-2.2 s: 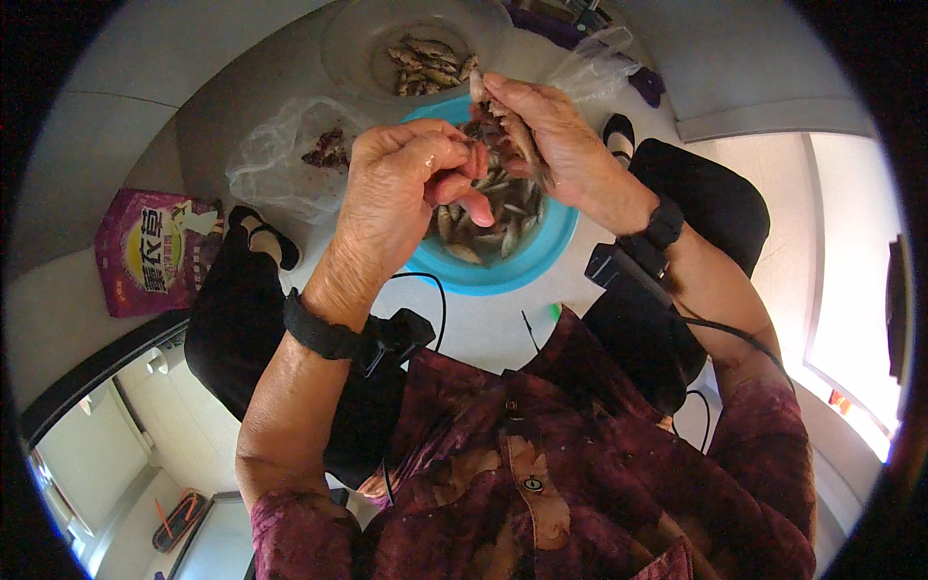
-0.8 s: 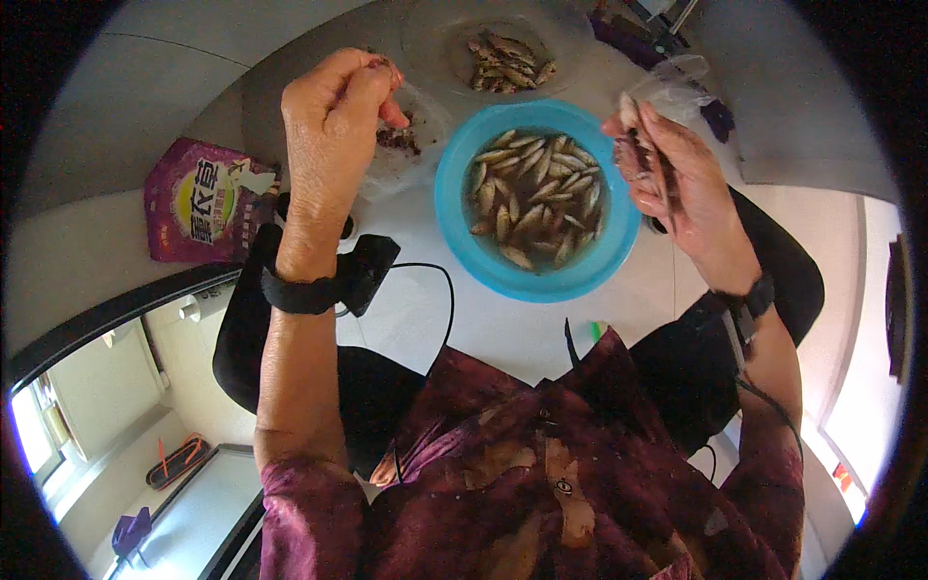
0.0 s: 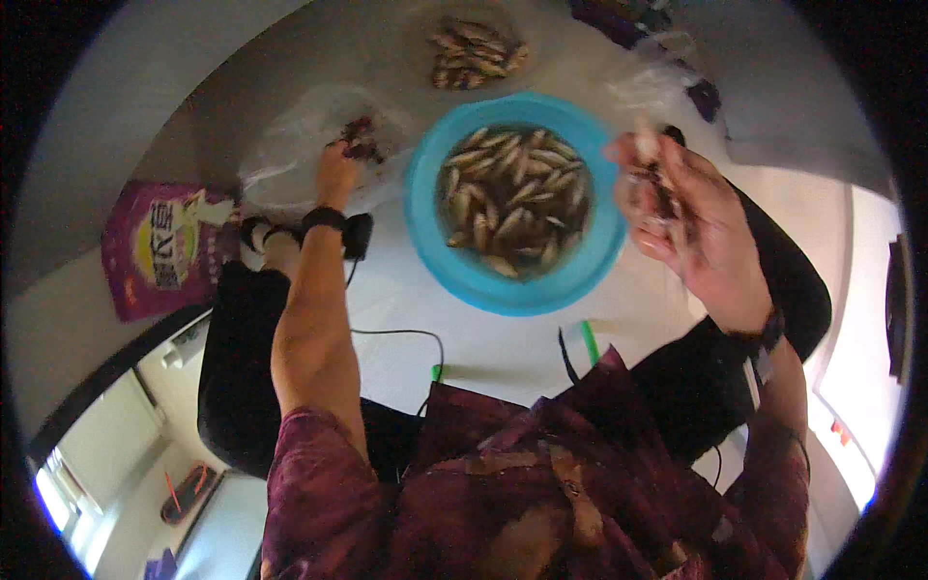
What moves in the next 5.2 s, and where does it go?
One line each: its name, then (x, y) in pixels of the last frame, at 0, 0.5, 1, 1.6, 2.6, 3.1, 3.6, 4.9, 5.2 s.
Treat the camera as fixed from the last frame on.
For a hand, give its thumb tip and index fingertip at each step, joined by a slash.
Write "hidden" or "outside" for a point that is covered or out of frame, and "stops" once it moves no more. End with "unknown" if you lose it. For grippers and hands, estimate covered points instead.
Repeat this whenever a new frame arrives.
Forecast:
small gutted fish: (661, 186) (631, 189) (610, 214) (617, 197) (645, 177) (645, 170) (640, 184) (623, 206) (611, 203)
left hand: (349, 156)/(346, 147) (443, 112)/(445, 113) (601, 208)/(587, 207) (588, 197)/(591, 199) (583, 192)/(595, 191) (589, 188)/(597, 181) (606, 201)/(606, 201) (589, 205)/(589, 222) (575, 209)/(559, 204)
right hand: (678, 141)/(613, 153) (659, 148)/(591, 143) (625, 165)/(582, 156) (627, 148)/(582, 154) (657, 120)/(593, 120) (666, 125)/(603, 124) (657, 140)/(595, 127) (645, 165)/(612, 163) (632, 166)/(596, 161)

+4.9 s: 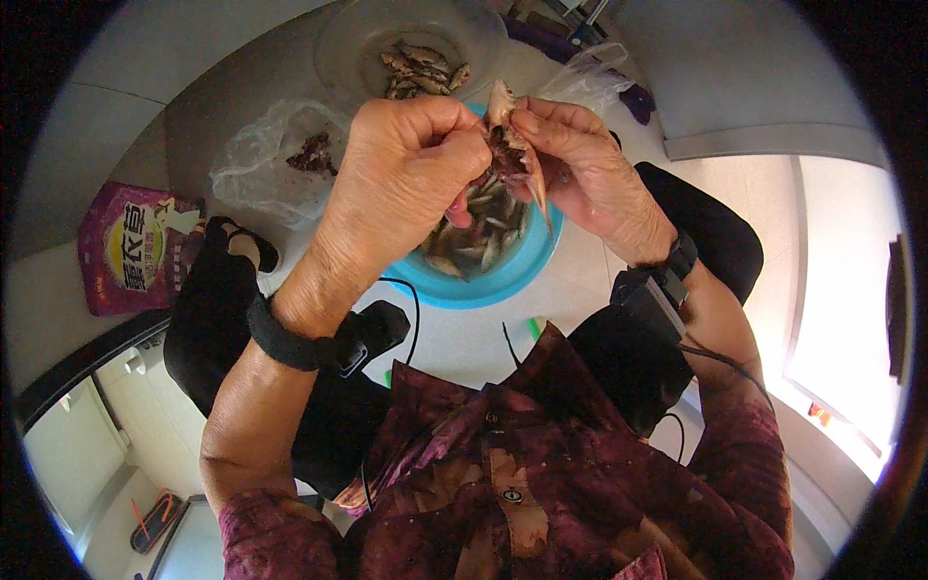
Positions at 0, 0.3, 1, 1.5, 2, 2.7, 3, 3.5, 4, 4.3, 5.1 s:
small gutted fish: (515, 148) (507, 151) (519, 139) (539, 132) (524, 124) (497, 155) (448, 82) hidden hidden hidden hidden
bit of fish guts: hidden hidden (346, 150) (247, 90) hidden hidden hidden hidden hidden hidden hidden
left hand: (481, 145)/(486, 162) (474, 154)/(463, 155) (335, 144)/(345, 135) (248, 113)/(245, 100) (294, 162)/(291, 156) (367, 179)/(375, 170) (351, 202)/(357, 195) (388, 216)/(386, 217) (427, 254)/(425, 255) (428, 251)/(425, 253) (467, 248)/(468, 245)
right hand: (532, 116)/(505, 120) (522, 120)/(495, 122) (540, 110)/(495, 109) (556, 97)/(515, 90) (550, 98)/(509, 91) (513, 127)/(492, 130) (469, 64)/(451, 69) (515, 69)/(518, 86) (538, 137)/(534, 148) (543, 131)/(530, 142) (539, 128)/(518, 147)

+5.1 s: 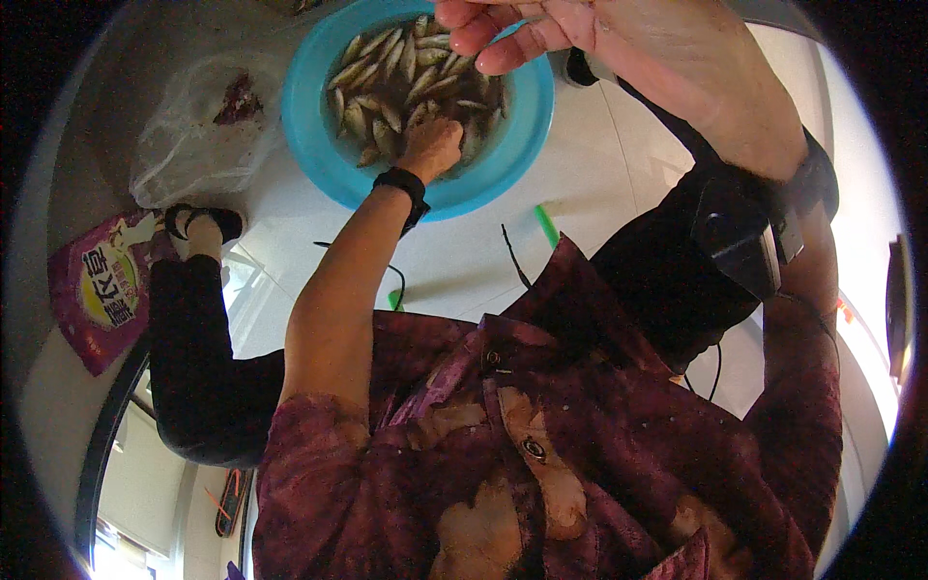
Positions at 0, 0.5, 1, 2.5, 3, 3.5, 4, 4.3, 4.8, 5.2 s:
small silver fish: hidden hidden (447, 123) (396, 88) (396, 86) (391, 93) (378, 122) (381, 117) (386, 130) (377, 127)
left hand: (447, 141)/(449, 137) (451, 145)/(450, 144) (439, 135)/(435, 143) (371, 99)/(369, 84) (375, 108)/(360, 107) (368, 105)/(364, 102) (351, 99)/(368, 100) (346, 98)/(370, 99) (361, 118)/(373, 112) (351, 116)/(359, 124)
right hand: outside/(435, 1) outside/(431, 1) outside (401, 78)/(391, 59) (395, 96)/(387, 77) (398, 96)/(383, 77) (388, 82)/(375, 71) (394, 77)/(376, 63) (394, 106)/(376, 83) (390, 107)/(370, 82)

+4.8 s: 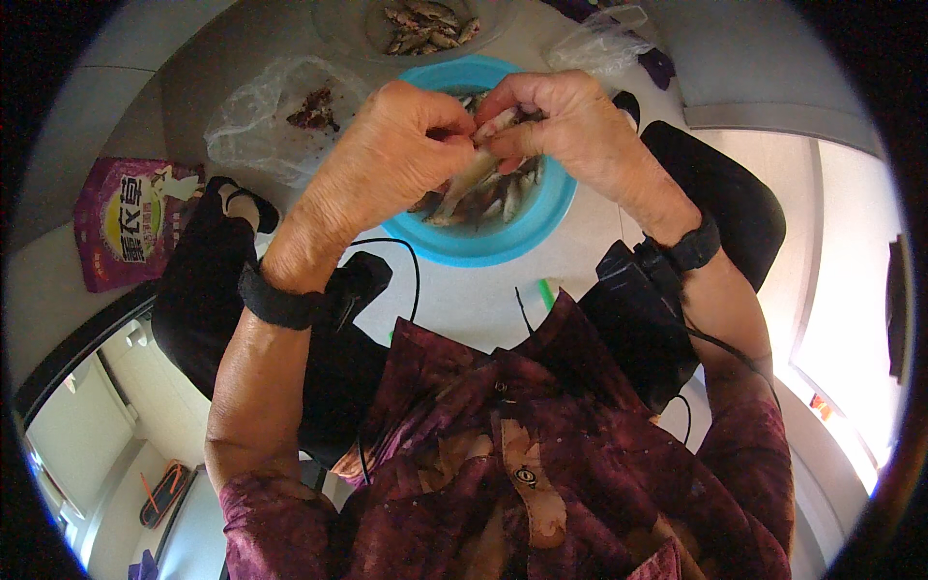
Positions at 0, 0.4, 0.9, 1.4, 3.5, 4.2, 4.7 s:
small silver fish: (477, 161) (475, 156) (476, 151) (474, 153) (475, 131) (483, 141) (483, 137)
left hand: (467, 146)/(470, 148) (466, 141)/(462, 151) (462, 139)/(466, 141) (458, 149)/(462, 150) (463, 145)/(447, 144) (486, 156)/(461, 159) (479, 157)/(466, 167)
right hand: (490, 146)/(480, 129) (487, 146)/(477, 127) (490, 138)/(476, 118) (486, 138)/(474, 118) (474, 144)/(464, 147) (469, 158)/(451, 139) (470, 152)/(452, 136)

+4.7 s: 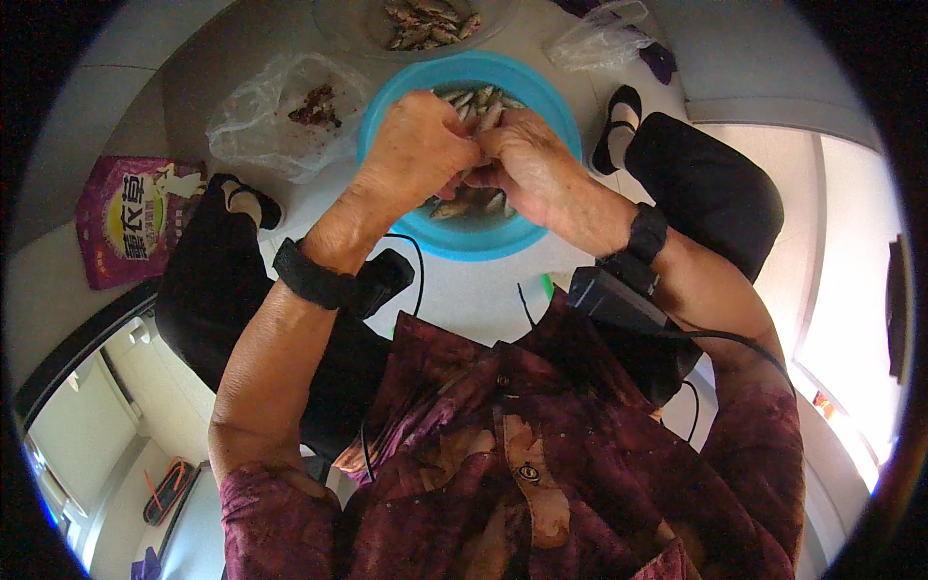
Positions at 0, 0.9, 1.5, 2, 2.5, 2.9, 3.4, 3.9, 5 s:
small silver fish: (481, 130) (476, 105) (482, 104) (480, 101) (478, 91) (477, 92) (470, 90) (465, 89) hidden
left hand: (477, 150)/(464, 159) (456, 108)/(455, 92) (462, 110)/(468, 91) (468, 114)/(456, 103) (462, 103)/(456, 88) (465, 99)/(453, 94) (457, 85)/(455, 87) (450, 86)/(447, 87) (455, 123)/(447, 106)
right hand: (469, 145)/(451, 130) (476, 113)/(463, 66) (483, 108)/(467, 75) (482, 109)/(466, 67) (485, 106)/(466, 57) (480, 108)/(458, 62) (473, 105)/(447, 66) (474, 97)/(443, 65) (461, 98)/(453, 114)

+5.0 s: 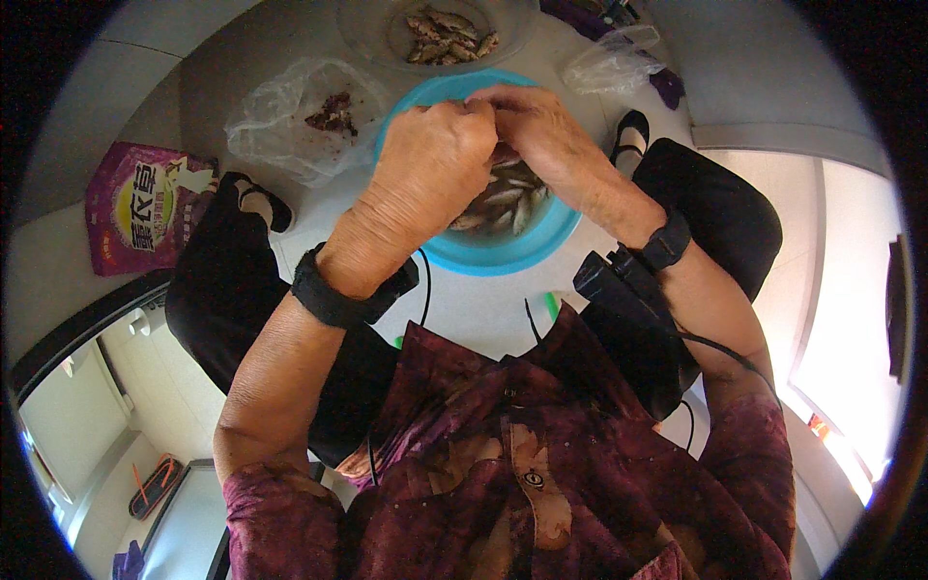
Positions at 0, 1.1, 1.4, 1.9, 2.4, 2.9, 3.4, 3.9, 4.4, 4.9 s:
left hand: (478, 138)/(471, 121) (480, 131)/(471, 125) (466, 111)/(456, 109) (471, 103)/(477, 93) (479, 99)/(483, 98) (466, 100)/(482, 101) (471, 119)/(487, 111) (478, 116)/(494, 103) (475, 111)/(488, 102) (478, 104)/(492, 103)
right hand: (486, 115)/(476, 129) (491, 119)/(470, 129) (498, 98)/(467, 92) (510, 83)/(489, 83) (521, 82)/(494, 76) (516, 87)/(490, 80) (520, 91)/(492, 84) (533, 81)/(500, 77) (529, 85)/(498, 76) (529, 89)/(498, 80)

